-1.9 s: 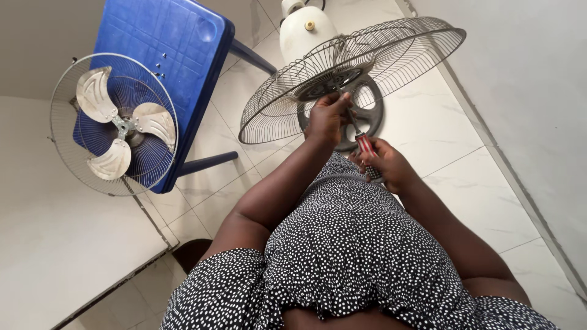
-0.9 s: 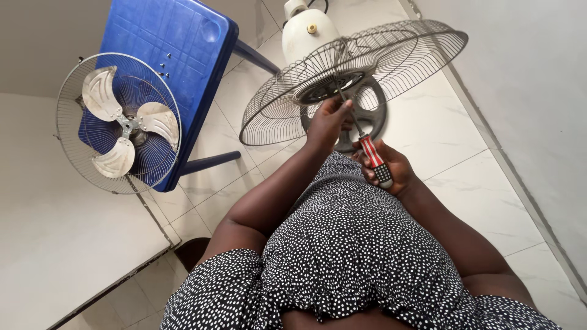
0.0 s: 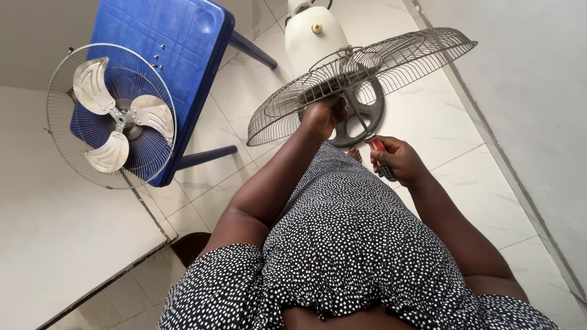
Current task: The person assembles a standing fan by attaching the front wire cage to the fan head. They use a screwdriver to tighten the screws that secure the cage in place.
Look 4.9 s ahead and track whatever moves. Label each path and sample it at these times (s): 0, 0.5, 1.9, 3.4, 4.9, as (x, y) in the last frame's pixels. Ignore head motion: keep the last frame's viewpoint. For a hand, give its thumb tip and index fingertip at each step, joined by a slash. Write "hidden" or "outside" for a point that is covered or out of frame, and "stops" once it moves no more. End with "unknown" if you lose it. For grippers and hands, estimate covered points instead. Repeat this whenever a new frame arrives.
dark wire fan cage: (352, 82) (351, 85) (357, 84) (345, 97) (333, 97)
left hand: (336, 92)/(341, 95) (335, 91)/(340, 94) (341, 112)/(341, 111) (327, 150)/(344, 135) (301, 116)/(318, 99)

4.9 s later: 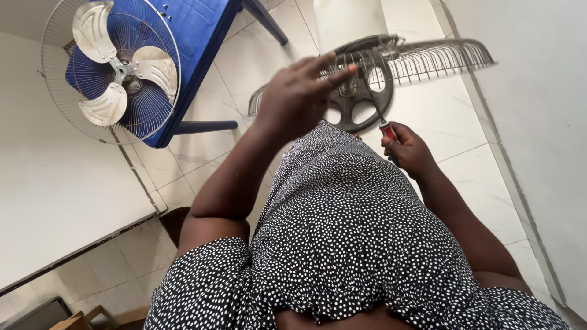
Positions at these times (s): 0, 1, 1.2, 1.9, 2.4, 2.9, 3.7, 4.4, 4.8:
dark wire fan cage: (369, 71) (358, 46) (355, 51) (350, 51) (348, 45) stops
left hand: (330, 88)/(353, 70) (325, 73)/(338, 37) (321, 76)/(337, 39) (329, 75)/(337, 37) (316, 64)/(329, 29) (315, 61)/(332, 26) (310, 70)/(323, 35) (310, 66)/(326, 31) (312, 57)/(325, 25)

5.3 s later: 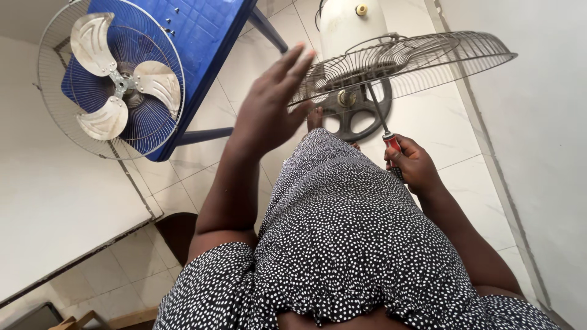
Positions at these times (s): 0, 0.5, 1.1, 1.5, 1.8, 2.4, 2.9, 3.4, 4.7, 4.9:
red-handled screwdriver: (389, 138) (385, 138) (384, 137) (381, 141) (382, 141) (378, 144) (372, 143) stops
dark wire fan cage: (383, 70) (378, 72) (371, 72) (367, 73) (370, 69) (372, 65) (367, 68) stops
left hand: (314, 104)/(314, 51) (284, 92)/(280, 74) (283, 95)/(278, 79) (279, 90)/(278, 75) (283, 87)/(279, 73) (285, 98)/(271, 82) (361, 121)/(370, 118) (369, 114)/(373, 117) (363, 96)/(370, 96) (368, 97)/(369, 98)
right hand: (389, 150)/(386, 139) (384, 150)/(381, 138) (382, 149)/(381, 137) (384, 146)/(371, 144) (382, 149)/(369, 146) (390, 143)/(370, 144) (383, 138)/(362, 144) (365, 158)/(375, 140) (370, 146)/(361, 140) (359, 155)/(371, 139)

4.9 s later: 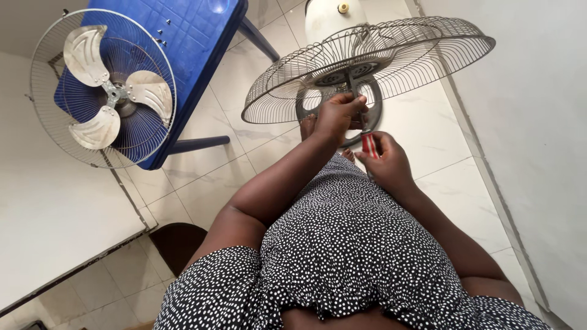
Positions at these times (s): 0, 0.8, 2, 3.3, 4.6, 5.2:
left hand: (362, 98)/(364, 99) (361, 95)/(359, 96) (357, 90)/(359, 91) (355, 89)/(361, 86) (359, 83)/(363, 83) (361, 83)/(364, 84)
right hand: (356, 155)/(367, 139) (357, 150)/(355, 142) (355, 155)/(364, 137) (355, 147)/(352, 141) (361, 134)/(350, 137) (369, 134)/(350, 138)

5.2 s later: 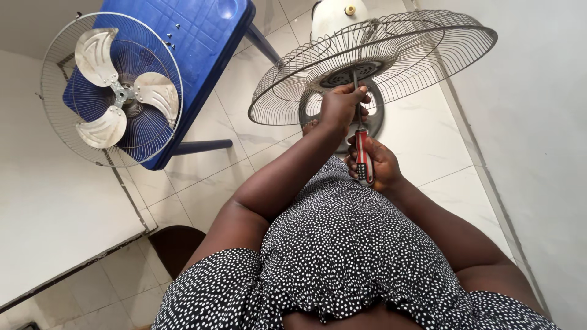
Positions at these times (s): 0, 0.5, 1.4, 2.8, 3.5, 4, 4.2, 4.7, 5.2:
red-handled screwdriver: (361, 138) (360, 140) (368, 142) (362, 156) (239, 156) (164, 117) (166, 87) (200, 35) (201, 46)
small metal screws: (172, 37) (172, 37) (172, 37) (172, 37) (172, 37) (172, 37) (172, 37) (172, 37) (187, 45)
left hand: (364, 88)/(367, 89) (364, 89)/(365, 88) (362, 89)/(363, 91) (352, 156)/(357, 144) (224, 171)/(227, 159) (171, 132)/(175, 126) (167, 108)/(164, 98) (190, 73)/(188, 66) (185, 70)/(184, 66)
right hand: (371, 138)/(352, 142) (365, 134)/(350, 133) (376, 132)/(360, 137) (365, 170)/(359, 159) (237, 169)/(236, 159) (157, 124)/(162, 126) (163, 92)/(162, 92) (197, 46)/(200, 41) (203, 54)/(205, 50)

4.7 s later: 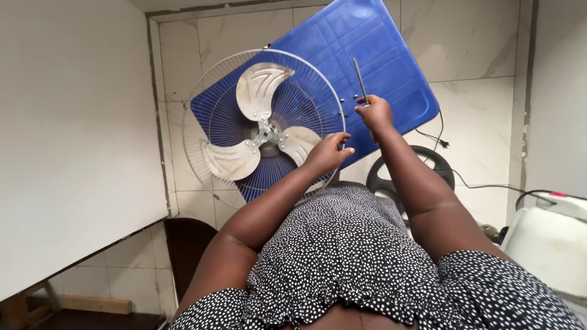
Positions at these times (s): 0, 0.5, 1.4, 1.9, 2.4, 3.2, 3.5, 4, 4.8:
red-handled screwdriver: (366, 99) (350, 99) (318, 197) (335, 283) outside outside outside outside outside
small metal screws: (350, 100) (350, 105) (296, 218) (300, 319) outside outside outside outside outside
left hand: (353, 151)/(348, 135) (347, 143)/(341, 130) (301, 201)/(306, 190) (313, 274)/(317, 267) (359, 321)/(364, 318) outside outside outside outside
right hand: (356, 108)/(360, 103) (349, 108)/(351, 104) (305, 201)/(307, 199) (316, 284)/(319, 275) outside outside outside outside outside

